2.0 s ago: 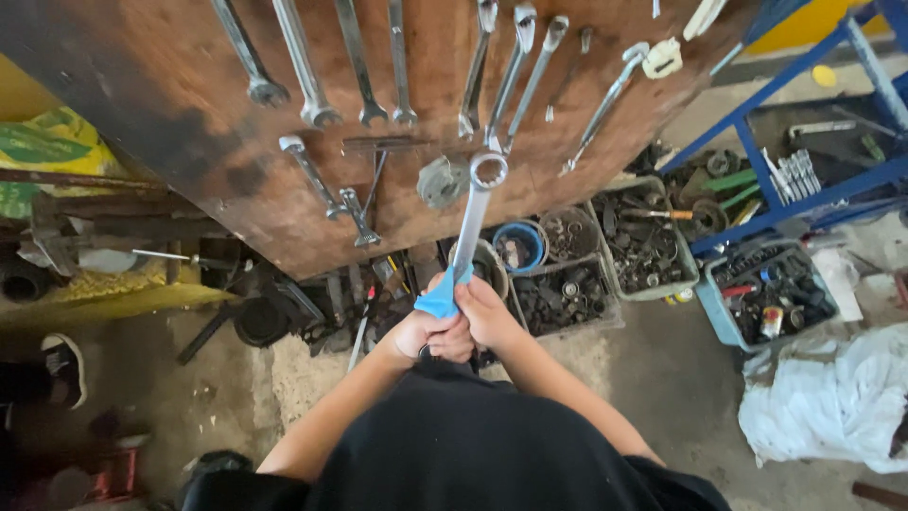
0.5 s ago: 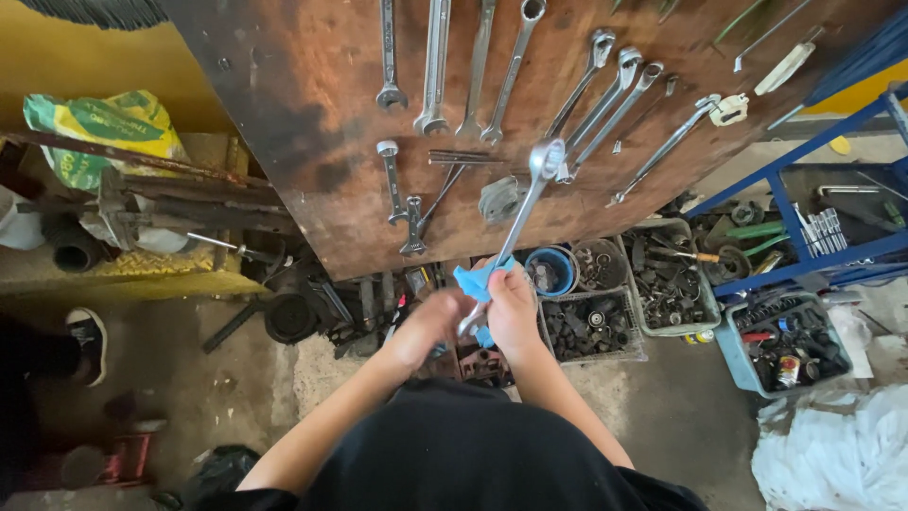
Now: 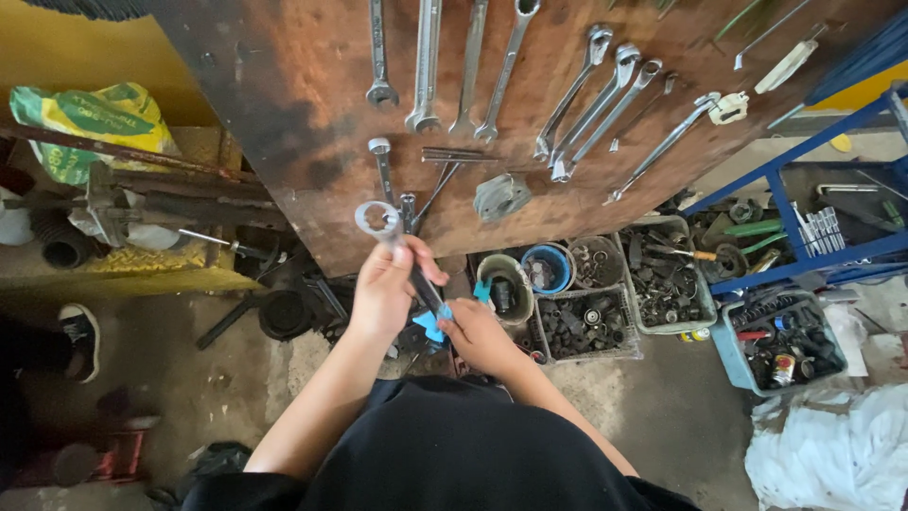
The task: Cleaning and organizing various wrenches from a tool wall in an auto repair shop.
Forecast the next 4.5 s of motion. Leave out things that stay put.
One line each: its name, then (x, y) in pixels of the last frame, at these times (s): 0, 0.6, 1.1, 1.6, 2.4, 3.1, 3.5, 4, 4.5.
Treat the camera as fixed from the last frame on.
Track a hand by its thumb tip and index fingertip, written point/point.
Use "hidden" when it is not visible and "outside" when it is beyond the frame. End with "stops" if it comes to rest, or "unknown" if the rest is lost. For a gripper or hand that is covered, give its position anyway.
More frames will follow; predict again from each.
steel combination wrench: (413, 268) (480, 233) (497, 152) (480, 102) (477, 75) (469, 90) stops
large chrome combination wrench: (427, 54) (427, 54) (427, 54) (427, 54) (427, 54) (427, 54) (427, 54) (447, 63) (462, 67)
blue cloth: (433, 322) (488, 306) (470, 263) (467, 209) (472, 265) (475, 231) (455, 153) (452, 139) (471, 142)
left hand: (403, 246)/(424, 254) (472, 196)/(497, 184) (505, 165)/(507, 151) (488, 113)/(486, 100) (475, 118)/(476, 118) (429, 180)/(418, 166) (442, 142)/(427, 125) (441, 149)/(429, 129) (471, 181)/(459, 161)
right hand: (440, 323)/(446, 319) (505, 284)/(490, 299) (493, 222)/(478, 230) (485, 198)/(475, 203) (491, 259)/(475, 265) (493, 231)/(479, 235) (465, 164)/(454, 172) (464, 138)/(454, 136) (486, 127)/(459, 129)

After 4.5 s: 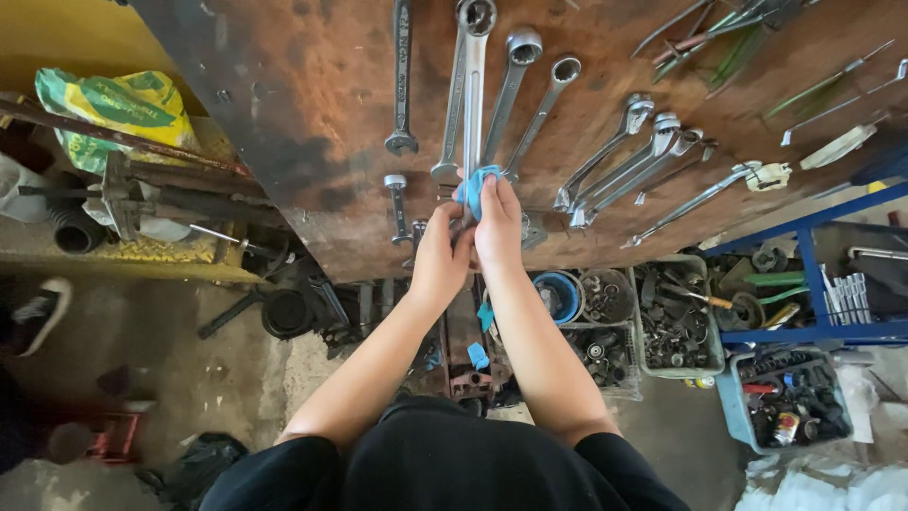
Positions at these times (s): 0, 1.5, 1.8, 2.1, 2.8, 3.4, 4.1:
large chrome combination wrench: (472, 116) (402, 334) (421, 349) (452, 359) (536, 375) (578, 357) (569, 414)
blue cloth: (477, 189) (448, 339) (433, 349) (437, 362) (567, 315) (540, 371) (529, 408)
left hand: (472, 230)/(462, 207) (381, 396)/(385, 376) (395, 406)/(395, 387) (412, 416)/(414, 394) (478, 415)/(482, 398) (510, 408)/(507, 386) (549, 382)/(559, 388)
right hand: (494, 176)/(465, 173) (469, 346)/(458, 334) (479, 368)/(452, 358) (449, 375)/(451, 351) (581, 312)/(559, 306) (542, 369)/(534, 354) (534, 411)/(518, 395)

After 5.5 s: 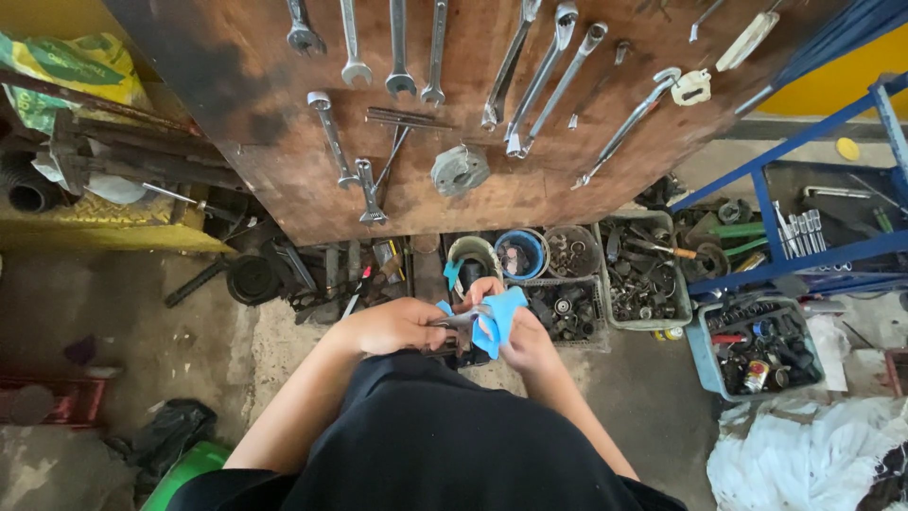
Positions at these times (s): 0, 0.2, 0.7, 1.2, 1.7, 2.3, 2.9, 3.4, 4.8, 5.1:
large chrome combination wrench: (433, 325) (422, 322) (317, 315) (323, 259) (288, 253) (223, 223) (245, 233) (283, 227) (373, 190) (401, 189)
blue cloth: (495, 318) (486, 309) (407, 317) (427, 293) (362, 286) (356, 285) (370, 298) (400, 285) (505, 258) (527, 279)
left hand: (443, 336)/(438, 342) (440, 327)/(430, 341) (380, 323)/(380, 320) (338, 275)/(336, 286) (295, 239)/(312, 255) (163, 188)/(180, 194) (201, 197)/(222, 203) (243, 197)/(265, 205) (316, 156)/(336, 164) (345, 156)/(366, 165)
right hand: (479, 325)/(472, 316) (471, 296)/(461, 295) (400, 312)/(399, 314) (427, 277)/(413, 288) (361, 275)/(354, 280) (356, 279)/(342, 259) (368, 289)/(369, 295) (401, 277)/(401, 284) (521, 242)/(511, 234) (550, 250)/(539, 241)

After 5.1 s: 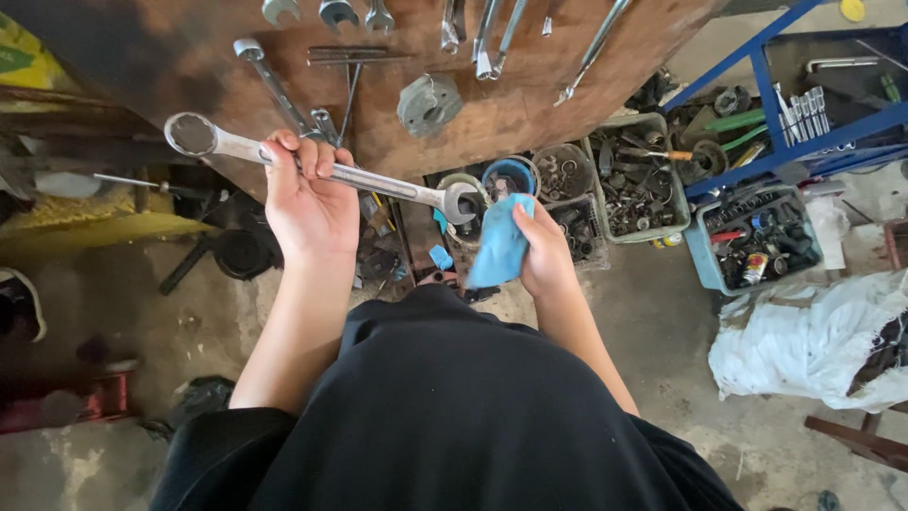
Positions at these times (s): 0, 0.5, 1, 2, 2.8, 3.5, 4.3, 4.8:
large chrome combination wrench: (338, 170) (364, 178) (373, 182) (317, 173) (286, 168) (261, 177) (270, 168) (274, 165)
blue cloth: (501, 241) (519, 237) (508, 241) (432, 211) (415, 208) (407, 199) (420, 224) (421, 197)
left hand: (263, 143)/(290, 150) (302, 152)/(326, 158) (317, 155)/(339, 163) (250, 146)/(276, 153) (217, 139)/(247, 152) (178, 152)/(224, 185) (175, 141)/(222, 177) (194, 144)/(242, 182)
right hand: (520, 206)/(508, 198) (543, 199)/(522, 204) (529, 224)/(511, 219) (451, 241)/(439, 212) (423, 211)/(424, 226) (425, 206)/(417, 204) (426, 218)/(426, 202) (440, 186)/(433, 185)

